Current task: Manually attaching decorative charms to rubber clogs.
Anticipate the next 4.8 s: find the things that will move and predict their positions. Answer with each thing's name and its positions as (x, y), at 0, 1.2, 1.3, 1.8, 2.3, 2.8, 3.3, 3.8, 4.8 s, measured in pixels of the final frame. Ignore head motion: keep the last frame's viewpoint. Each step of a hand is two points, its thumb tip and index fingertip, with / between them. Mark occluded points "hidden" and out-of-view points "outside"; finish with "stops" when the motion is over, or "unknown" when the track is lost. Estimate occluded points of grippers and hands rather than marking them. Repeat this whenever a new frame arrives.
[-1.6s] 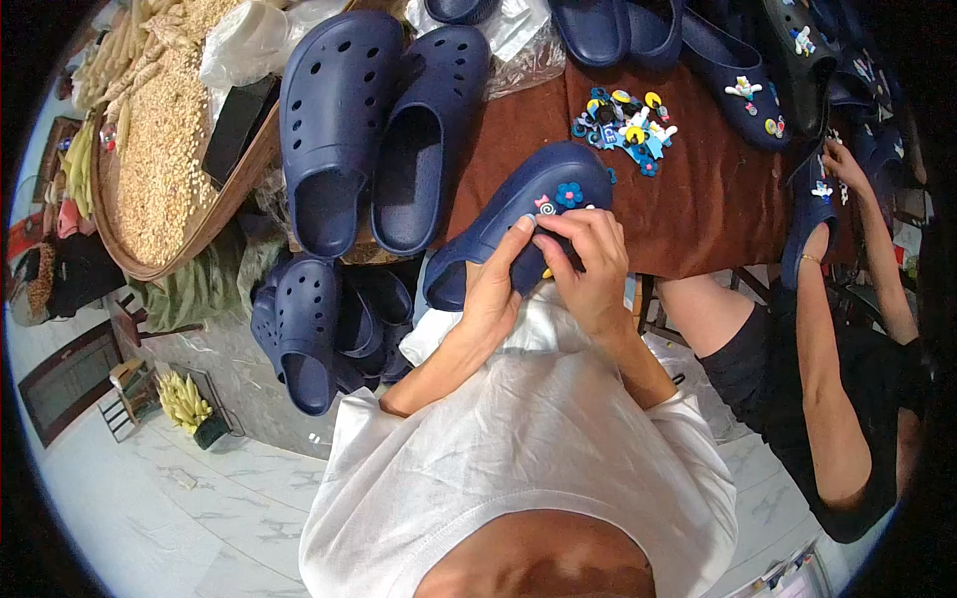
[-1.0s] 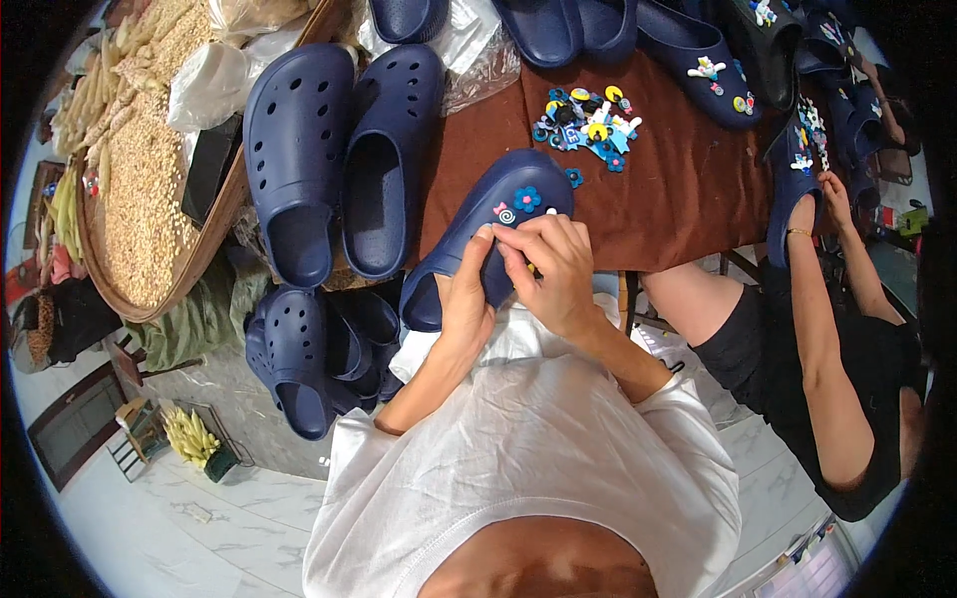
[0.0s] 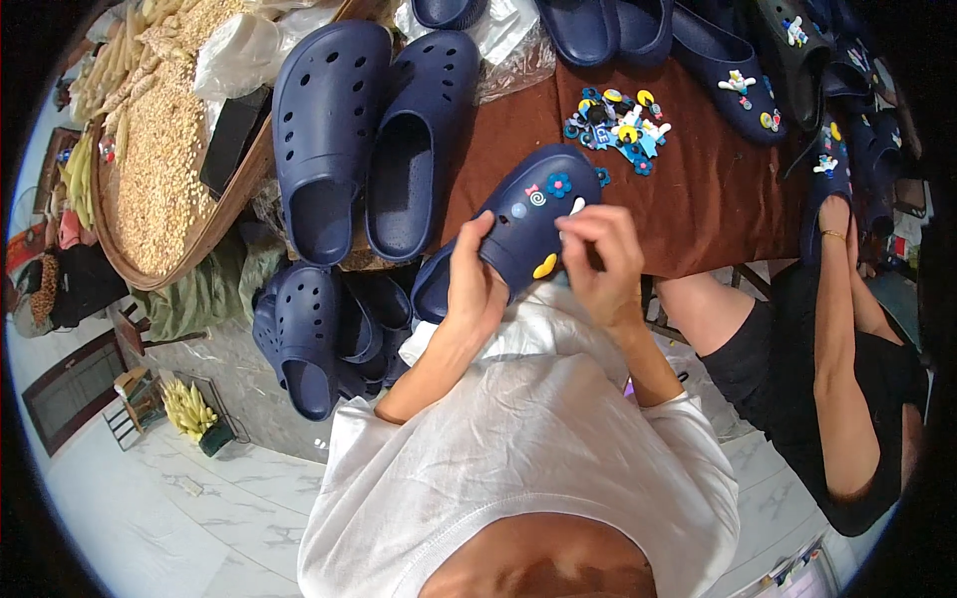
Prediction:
navy clog with white character and yellow heart charms: (511, 232) (505, 229) (507, 227) (507, 239) (513, 238) (512, 240) (513, 237) (514, 241) (560, 137)
small teal charm: (559, 223) (533, 227) (534, 225) (533, 225) (534, 221) (536, 223) (539, 220) (542, 217) (507, 124)
left hand: (488, 213)/(514, 209) (499, 228)/(520, 220) (503, 229)/(522, 222) (526, 232)/(533, 231) (524, 221)/(530, 215) (529, 220)/(531, 215) (532, 220)/(529, 215) (531, 220)/(532, 215) (493, 117)/(536, 114)
right hand: (567, 230)/(564, 221) (545, 225)/(538, 214) (542, 222)/(537, 212) (539, 219)/(533, 212) (536, 210)/(532, 204) (534, 213)/(526, 206) (535, 211)/(526, 205) (555, 209)/(544, 201) (530, 249)/(560, 201)

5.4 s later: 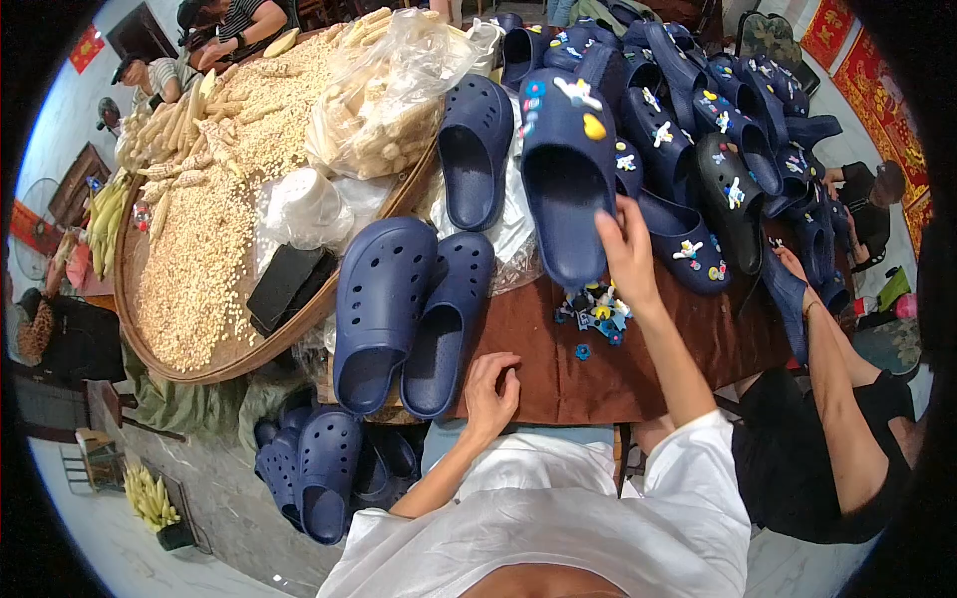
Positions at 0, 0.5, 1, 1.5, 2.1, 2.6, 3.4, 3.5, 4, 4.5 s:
navy clog with white character and yellow heart charms: (568, 167) (527, 106) (560, 175) stops
navy rubber clog: (583, 186) (583, 186) (569, 201) (596, 218) (593, 317) (525, 370) (529, 368) (529, 367) (522, 372) (522, 376)
blue flower charm: (583, 351) (583, 351) (583, 351) (583, 351) (583, 351) (583, 351) (572, 343) (565, 339) (548, 354) (545, 371)
left hand: (511, 371)/(514, 359) (515, 376)/(519, 365) (513, 373)/(518, 363) (514, 375)/(519, 365) (503, 372)/(509, 362) (520, 417)/(524, 397) (528, 355)/(536, 355) (529, 356)/(537, 355) (534, 372)/(533, 360) (546, 376)/(531, 359)
right hand: (597, 215)/(599, 197) (561, 116)/(570, 117) (570, 204)/(597, 178) (599, 216)/(619, 193) (606, 355)/(623, 325) (541, 406)/(552, 384) (568, 350)/(577, 341) (563, 347)/(571, 338) (559, 367)/(556, 357) (553, 382)/(551, 372)

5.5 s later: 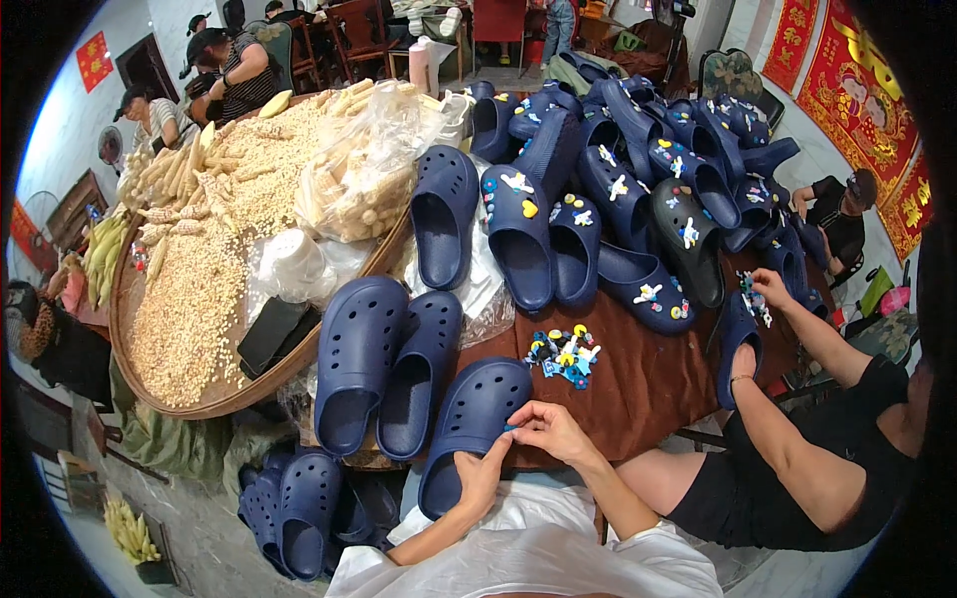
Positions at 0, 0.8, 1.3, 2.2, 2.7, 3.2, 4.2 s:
blue flower charm: hidden hidden hidden (591, 374) (511, 406) (520, 399) (520, 408)
left hand: (507, 434)/(493, 425) (507, 433)/(497, 424) (509, 424)/(501, 417) (490, 409)/(491, 403) (491, 420)/(485, 408) (493, 416)/(491, 406) (501, 437)/(497, 421)
right hand: (512, 432)/(509, 423) (511, 431)/(507, 423) (532, 410)/(532, 400) (589, 381)/(591, 371) (516, 415)/(512, 398) (520, 409)/(516, 388) (525, 407)/(523, 397)

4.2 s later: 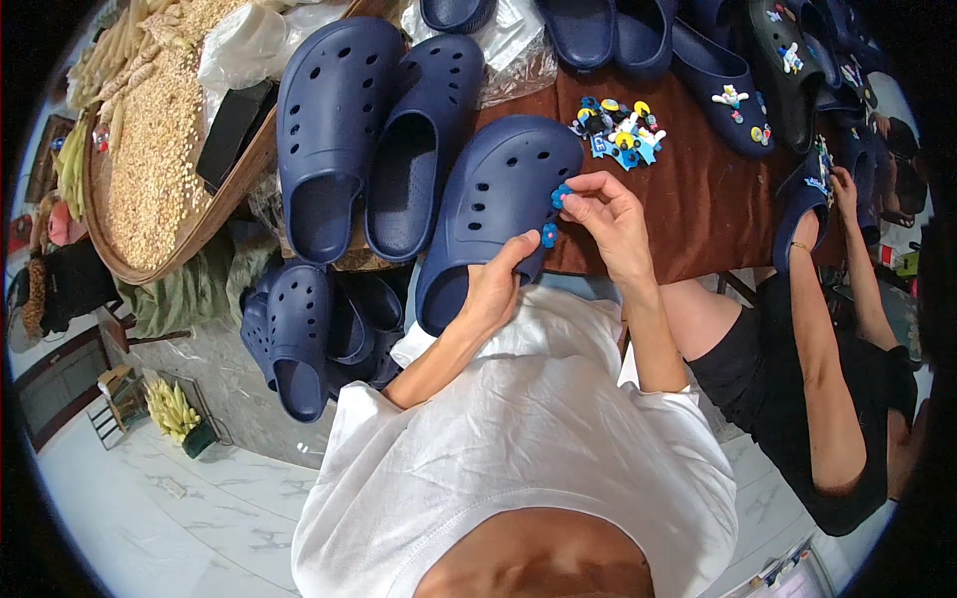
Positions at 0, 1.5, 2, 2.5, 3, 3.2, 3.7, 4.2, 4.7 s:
navy rubber clog: (495, 220) (506, 223) (505, 225) (508, 225) (504, 227) (505, 227) (499, 231) (494, 232) (491, 239)
blue flower charm: (559, 197) (550, 201) (542, 207) (551, 204) (551, 205) (553, 205) stops
round yellow and white charm: hidden hidden (626, 140) (626, 140) (624, 141) (593, 167) (567, 184) stops
left hand: (531, 235)/(526, 211) (513, 231)/(525, 214) (511, 240)/(522, 222) (516, 233)/(522, 219) (518, 234)/(525, 222) (520, 234)/(526, 221) (521, 241)/(528, 232) (528, 243)/(522, 220) (547, 249)/(539, 230)
right hand: (567, 197)/(564, 183) (569, 198)/(570, 171) (549, 199)/(560, 163) (628, 150)/(633, 132) (622, 153)/(628, 137) (598, 176)/(603, 166) (566, 203)/(579, 187) (570, 196)/(581, 174) (577, 201)/(576, 178)

